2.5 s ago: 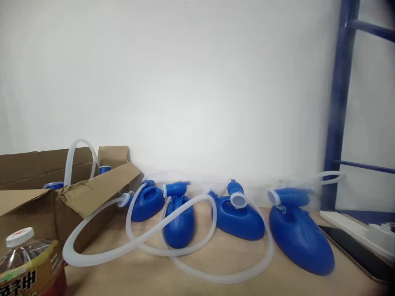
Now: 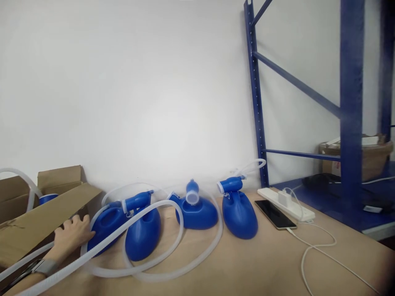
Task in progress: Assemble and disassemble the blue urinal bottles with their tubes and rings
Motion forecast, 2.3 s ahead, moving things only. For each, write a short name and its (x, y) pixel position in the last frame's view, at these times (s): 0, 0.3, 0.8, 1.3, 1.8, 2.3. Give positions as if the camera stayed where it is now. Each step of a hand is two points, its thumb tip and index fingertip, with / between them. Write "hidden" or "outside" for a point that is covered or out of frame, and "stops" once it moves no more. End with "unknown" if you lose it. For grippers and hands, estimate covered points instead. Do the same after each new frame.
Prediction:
blue urinal bottle: (108, 228) (104, 226) (94, 220) (121, 212) (183, 274) (197, 275)
translucent white tube: (111, 239) (112, 247) (114, 268) (103, 271) (156, 228) (167, 255)

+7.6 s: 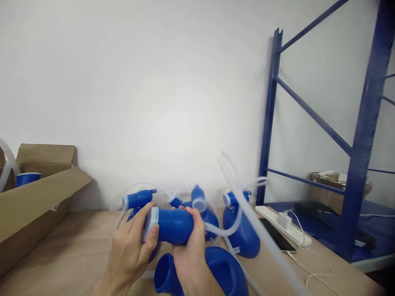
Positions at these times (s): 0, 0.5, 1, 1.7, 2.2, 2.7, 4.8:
translucent white tube: (247, 206) (299, 201) (290, 200) (277, 198) (283, 198) (281, 197) (284, 203)
blue urinal receiver funnel: (175, 226) (176, 224) (178, 221) (180, 217) (184, 223) (188, 214) hidden
translucent lid with strap: (150, 224) (152, 221) (122, 213) (134, 284) stops
white plastic ring: (155, 222) hidden hidden (160, 218) (161, 235) (149, 292) outside
left hand: (153, 223)/(153, 204) (147, 211)/(153, 208) (139, 209)/(134, 215) (158, 249)/(154, 241) (165, 254)/(155, 261) (140, 290)/(147, 294) unknown

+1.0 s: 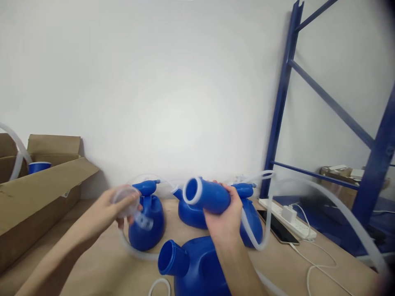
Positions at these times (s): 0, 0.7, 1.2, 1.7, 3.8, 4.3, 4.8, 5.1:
translucent white tube: (299, 193) (285, 191) (292, 191) (290, 190) (293, 196) (310, 202) (346, 223) (325, 226)
blue urinal receiver funnel: (180, 211) (182, 207) (186, 212) (190, 204) hidden (174, 221) (177, 251) (177, 247)
translucent lid with strap: (125, 201) (138, 266) stops
white plastic ring: hidden (162, 207) (163, 224) (152, 274) (158, 283) stops
left hand: (141, 198)/(137, 203) (161, 236)/(157, 229) (167, 241)/(157, 247) (144, 271)/(151, 275) unknown

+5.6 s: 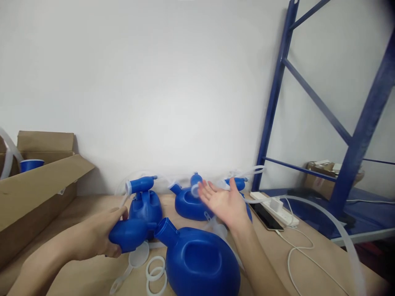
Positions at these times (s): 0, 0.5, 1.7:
blue urinal bottle: (201, 261) (198, 262) (213, 272)
blue urinal receiver funnel: (130, 234) (113, 258) (104, 257)
white plastic ring: (156, 268) (156, 268) (156, 282)
left hand: (112, 242)/(127, 218) (119, 241)/(122, 224) (138, 293)/(149, 290)
right hand: (227, 176)/(211, 177) (195, 249)/(193, 224) (218, 259)/(212, 238)

